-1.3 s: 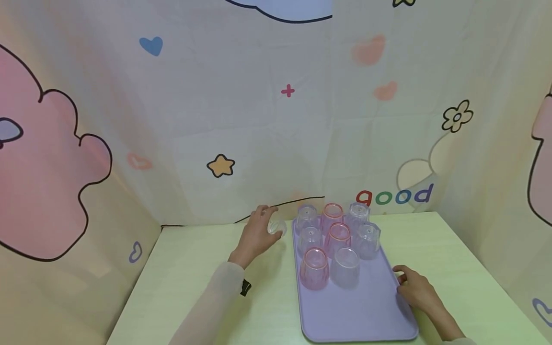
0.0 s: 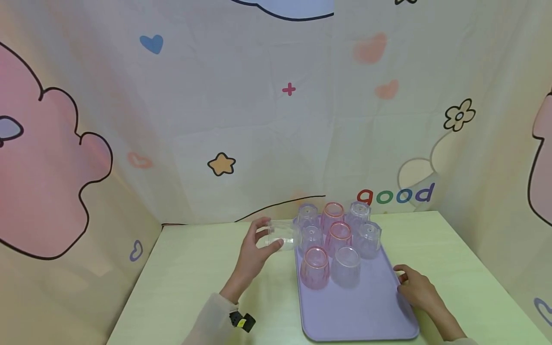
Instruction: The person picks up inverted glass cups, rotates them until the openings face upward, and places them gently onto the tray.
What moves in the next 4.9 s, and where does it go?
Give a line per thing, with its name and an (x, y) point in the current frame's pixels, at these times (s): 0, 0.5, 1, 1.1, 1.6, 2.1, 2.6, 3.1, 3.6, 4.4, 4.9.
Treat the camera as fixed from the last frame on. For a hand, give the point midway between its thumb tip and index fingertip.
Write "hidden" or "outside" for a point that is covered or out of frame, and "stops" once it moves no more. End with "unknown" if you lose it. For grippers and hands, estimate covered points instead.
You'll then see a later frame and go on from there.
clear glass cup: (284, 236) (288, 242) (299, 248) (301, 250) (311, 254) (314, 256) (316, 257) (319, 256) (345, 252) (372, 253) (380, 253)
left hand: (280, 226) (284, 232) (293, 238) (295, 239) (302, 242) (306, 244) (309, 244) (308, 242) (297, 245) (296, 261) (299, 270)
right hand: (393, 270) (389, 260) (363, 243) (356, 242) (332, 242) (324, 247) (323, 250) (327, 248) (349, 244) (368, 243) (375, 244)

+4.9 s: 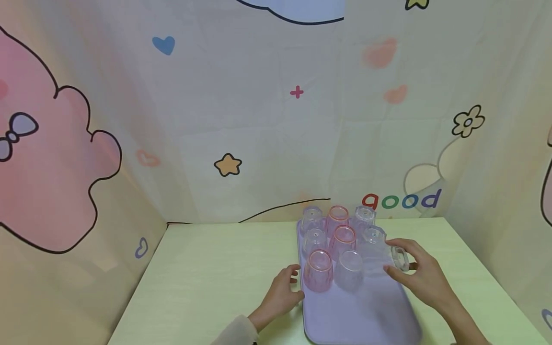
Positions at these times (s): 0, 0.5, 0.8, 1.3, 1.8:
clear glass cup: (386, 258) (394, 262) (396, 263) (390, 267) (383, 270)

